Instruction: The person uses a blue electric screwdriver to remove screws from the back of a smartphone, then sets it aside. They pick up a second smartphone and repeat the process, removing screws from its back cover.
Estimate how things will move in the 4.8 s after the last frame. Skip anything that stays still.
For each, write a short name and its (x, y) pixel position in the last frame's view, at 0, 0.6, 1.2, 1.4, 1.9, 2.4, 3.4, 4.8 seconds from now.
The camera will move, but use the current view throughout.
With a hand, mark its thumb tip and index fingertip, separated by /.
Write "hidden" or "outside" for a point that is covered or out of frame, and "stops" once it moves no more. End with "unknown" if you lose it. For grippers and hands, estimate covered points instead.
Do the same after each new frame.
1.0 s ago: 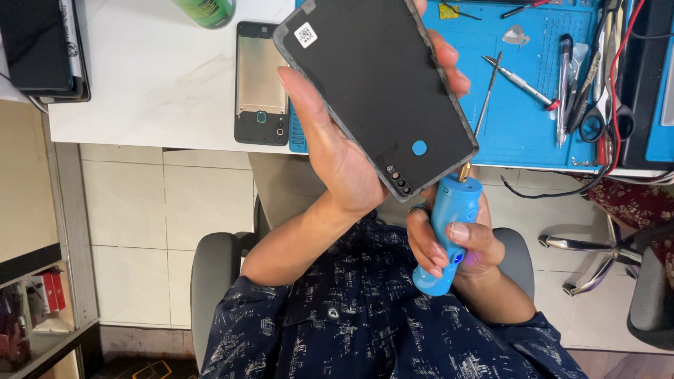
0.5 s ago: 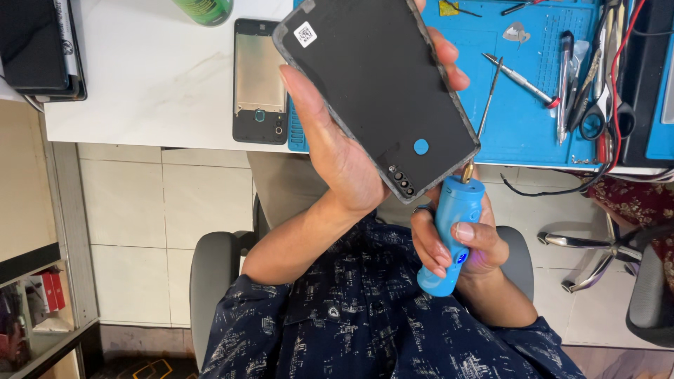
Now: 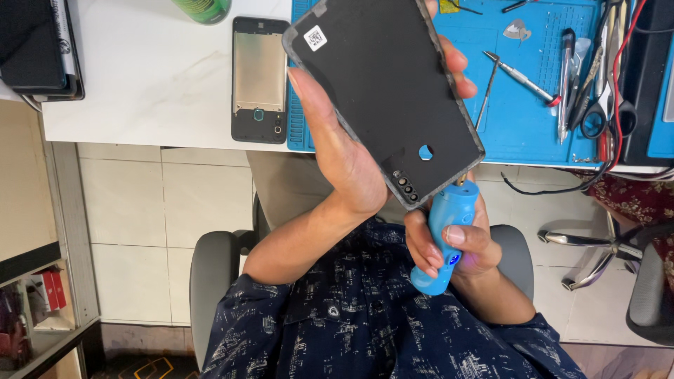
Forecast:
black phone back cover: (383, 97) (390, 99) (385, 98) (363, 92) (354, 93) (360, 96) (490, 115) (359, 82)
blue electric screwdriver: (449, 227) (446, 226) (445, 224) (464, 208) (466, 220) (487, 211) (589, 159) (469, 187)
left hand: (294, 97)/(311, 33) (321, 124)/(301, 81) (313, 119)/(297, 77) (280, 93)/(398, 45) (266, 110)/(399, 53) (289, 94)/(409, 45) (400, 99)/(415, 78) (288, 66)/(402, 11)
right hand: (447, 239)/(447, 185) (446, 238)/(436, 181) (444, 236)/(448, 170) (472, 211)/(477, 136) (451, 244)/(470, 179) (468, 215)/(489, 165) (557, 132)/(627, 125) (439, 199)/(481, 152)

